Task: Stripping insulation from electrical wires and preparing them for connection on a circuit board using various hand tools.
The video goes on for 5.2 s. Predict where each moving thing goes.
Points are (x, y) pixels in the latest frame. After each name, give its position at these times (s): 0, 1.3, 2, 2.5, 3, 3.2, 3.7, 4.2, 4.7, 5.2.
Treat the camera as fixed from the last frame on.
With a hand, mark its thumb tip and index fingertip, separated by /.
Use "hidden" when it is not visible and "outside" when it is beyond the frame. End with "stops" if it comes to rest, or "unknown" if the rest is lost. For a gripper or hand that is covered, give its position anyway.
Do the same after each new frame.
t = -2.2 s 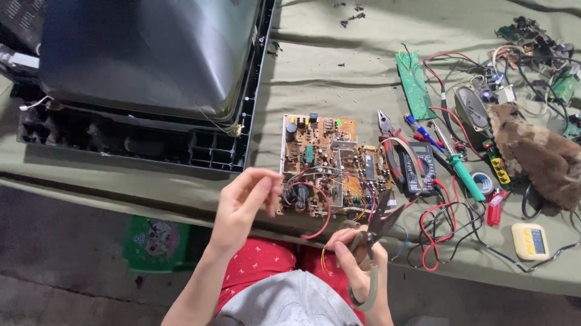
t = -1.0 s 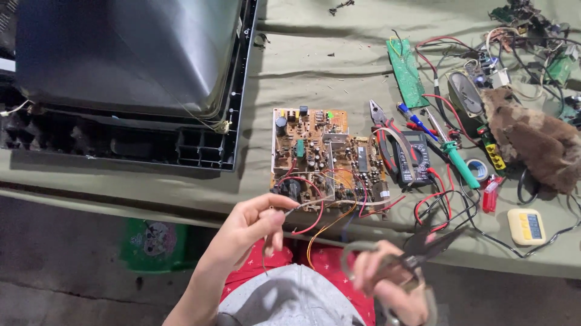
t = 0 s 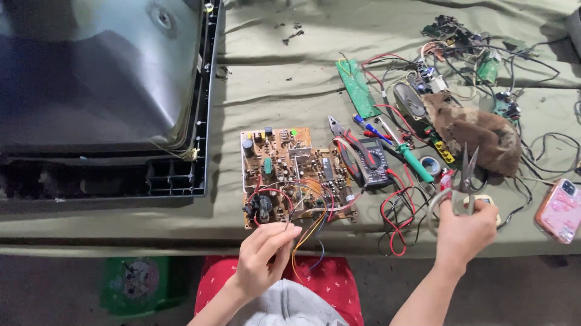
large scissors with pale handles: (465, 187) (466, 161) stops
thin grey wire: (292, 216) (258, 211) (287, 153) (277, 152) (268, 142) (267, 134) (268, 142) (265, 136) stops
thick red wire: (289, 199) (289, 199) (289, 199) (289, 199) (275, 169) (274, 170) (277, 173) (276, 169) stops
bunch of orange, yellow and blue wires: (310, 234) (298, 238) (310, 228) (306, 211) (298, 206) (303, 204) (302, 204) (301, 190) (298, 188) (302, 192)
left hand: (287, 240)/(297, 231) (202, 257)/(223, 232) (266, 127)/(297, 114) (252, 147)/(266, 140) (247, 165)/(253, 153) (250, 164)/(253, 145) (255, 158)/(250, 152) (255, 160)/(252, 151) (256, 163)/(256, 162) (254, 165)/(255, 162)
right hand: (450, 199)/(472, 206) (292, 254)/(282, 234) (289, 246)/(283, 238) (253, 237)/(238, 230) (266, 180)/(263, 168) (275, 174)/(274, 164) (265, 181)/(263, 173) (272, 165)/(267, 161) (269, 164)/(265, 163) (271, 169)/(270, 166)

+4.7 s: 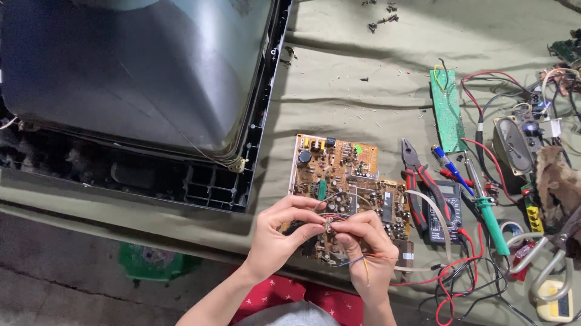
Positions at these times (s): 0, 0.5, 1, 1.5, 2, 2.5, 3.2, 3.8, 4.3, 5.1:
thin grey wire: (340, 193) (340, 198) (342, 199) (341, 203) (339, 207) (339, 209) (340, 207) (338, 219) (330, 223) (340, 220)
thick red wire: (337, 216) (339, 218) (337, 219) (336, 222) (333, 223) (331, 221) (330, 221) (326, 223) (325, 230) (323, 231)
bunch of orange, yellow and blue wires: (363, 257) (367, 267) (359, 262) (357, 267) (351, 270) (347, 274) (348, 276) (348, 279) (361, 273) (358, 269)
left hand: (323, 226)/(323, 224) (321, 230)/(323, 225) (320, 230)/(324, 228) (319, 232)/(323, 232) (327, 244)/(321, 234) (331, 231)/(319, 238) (319, 235)/(326, 227) (317, 238)/(318, 239) (321, 244)/(319, 246) (322, 249)/(319, 237)
right hand: (340, 232)/(333, 226) (343, 243)/(340, 234) (333, 238)/(332, 232) (329, 240)/(328, 236) (328, 240)/(327, 235) (328, 239)/(328, 243) (326, 241)/(327, 227) (325, 246)/(327, 233) (327, 250)/(325, 233) (329, 255)/(328, 231)

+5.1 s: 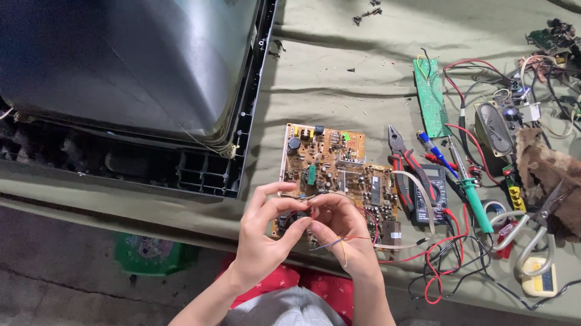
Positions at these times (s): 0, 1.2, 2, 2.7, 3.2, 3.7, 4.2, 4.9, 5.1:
thick red wire: (313, 214) (310, 210) (314, 204) (317, 202) (312, 205) (311, 206) (313, 208) (310, 214) (310, 214)
left hand: (306, 219)/(303, 208) (301, 212)/(305, 208) (303, 209)/(304, 213) (310, 205)/(302, 214) (305, 225)/(305, 211) (307, 220)/(305, 209) stops
right hand: (314, 226)/(314, 205) (308, 224)/(311, 205) (310, 219)/(309, 213) (311, 218)/(314, 218) (308, 219)/(310, 217) (309, 219)/(309, 218) (308, 219)/(310, 217) (308, 221)/(316, 213) (310, 221)/(317, 213)

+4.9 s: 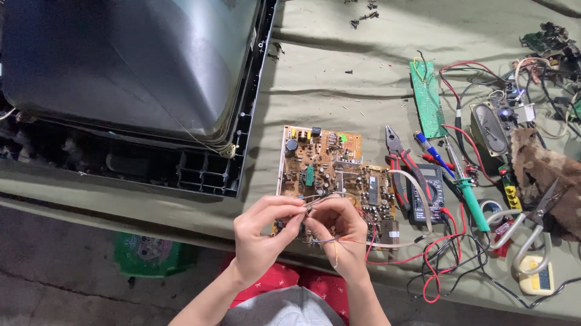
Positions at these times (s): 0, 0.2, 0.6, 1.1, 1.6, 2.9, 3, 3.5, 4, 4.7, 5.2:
thin grey wire: (321, 197) (322, 197) (322, 195) (320, 195) (319, 195) (317, 196) (316, 196) (311, 184) (318, 183) stops
bunch of orange, yellow and blue wires: (334, 239) (333, 241) (332, 242) (327, 245) (333, 245) (330, 252) (330, 252) (331, 258) (333, 259) (331, 268) (327, 267)
left hand: (300, 215)/(303, 212) (304, 215)/(302, 212) (301, 214)/(300, 211) (299, 213)/(299, 210) (299, 215)/(299, 213) (292, 213)/(294, 205) (292, 213)/(292, 205) (299, 229)/(284, 214) (302, 223)/(283, 203) (305, 221)/(273, 195) (310, 215)/(285, 182)
right hand: (307, 219)/(314, 211) (308, 219)/(316, 211) (308, 219)/(313, 215) (307, 218)/(312, 218) (312, 217)/(313, 213) (314, 223)/(318, 213) (309, 224)/(315, 212) (303, 233)/(307, 216) (307, 235)/(305, 219) (309, 238)/(305, 221) (310, 236)/(308, 230)

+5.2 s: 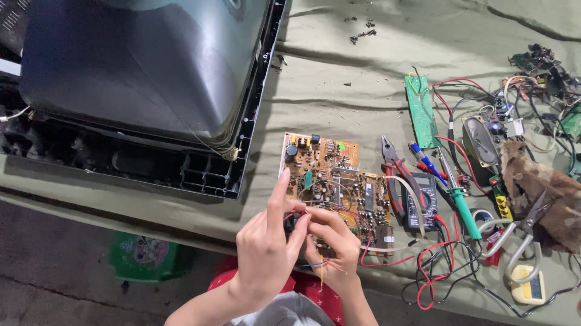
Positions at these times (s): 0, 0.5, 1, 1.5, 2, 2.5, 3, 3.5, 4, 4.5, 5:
thick red wire: (300, 215) (306, 220) (307, 234) (301, 229) (302, 234) (299, 233) (299, 231) (299, 224) (302, 227) (301, 229) (299, 219)
bunch of orange, yellow and blue wires: (322, 262) (338, 267) (333, 243) (330, 235) (330, 233) (329, 240) (325, 245) (325, 250) (329, 246) (327, 258) (329, 257)
left hand: (307, 212)/(285, 178) (304, 214)/(290, 190) (304, 215)/(286, 191) (301, 216)/(283, 202) (297, 215)/(285, 199) (296, 215)/(284, 190) (297, 213)/(286, 191) (297, 210)/(291, 196) (298, 211)/(293, 194) (299, 210)/(293, 195) (290, 206)/(297, 203)
right hand: (307, 232)/(305, 226) (314, 236)/(304, 224) (312, 217)/(303, 202) (304, 213)/(297, 206) (302, 212)/(300, 209) (304, 214)/(304, 212) (304, 215)/(304, 213) (296, 222)/(304, 214) (309, 216)/(307, 214) (306, 224)/(304, 214) (303, 226)/(307, 210)

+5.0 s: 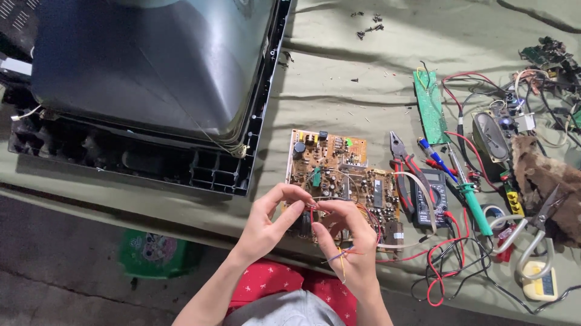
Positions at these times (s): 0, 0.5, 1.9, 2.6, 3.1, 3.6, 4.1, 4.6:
thin grey wire: (324, 172) (324, 172) (324, 172) (326, 193) stops
thick red wire: (311, 216) (309, 215) (315, 213) (314, 217) (314, 218) (311, 216) (316, 215) (327, 202)
bunch of orange, yellow and blue wires: (342, 254) (336, 255) (347, 243) (344, 250) stops
left hand: (302, 203)/(309, 200) (308, 203)/(306, 194) (319, 216)/(313, 208) (315, 210)/(312, 195) (313, 207)/(309, 192) stops

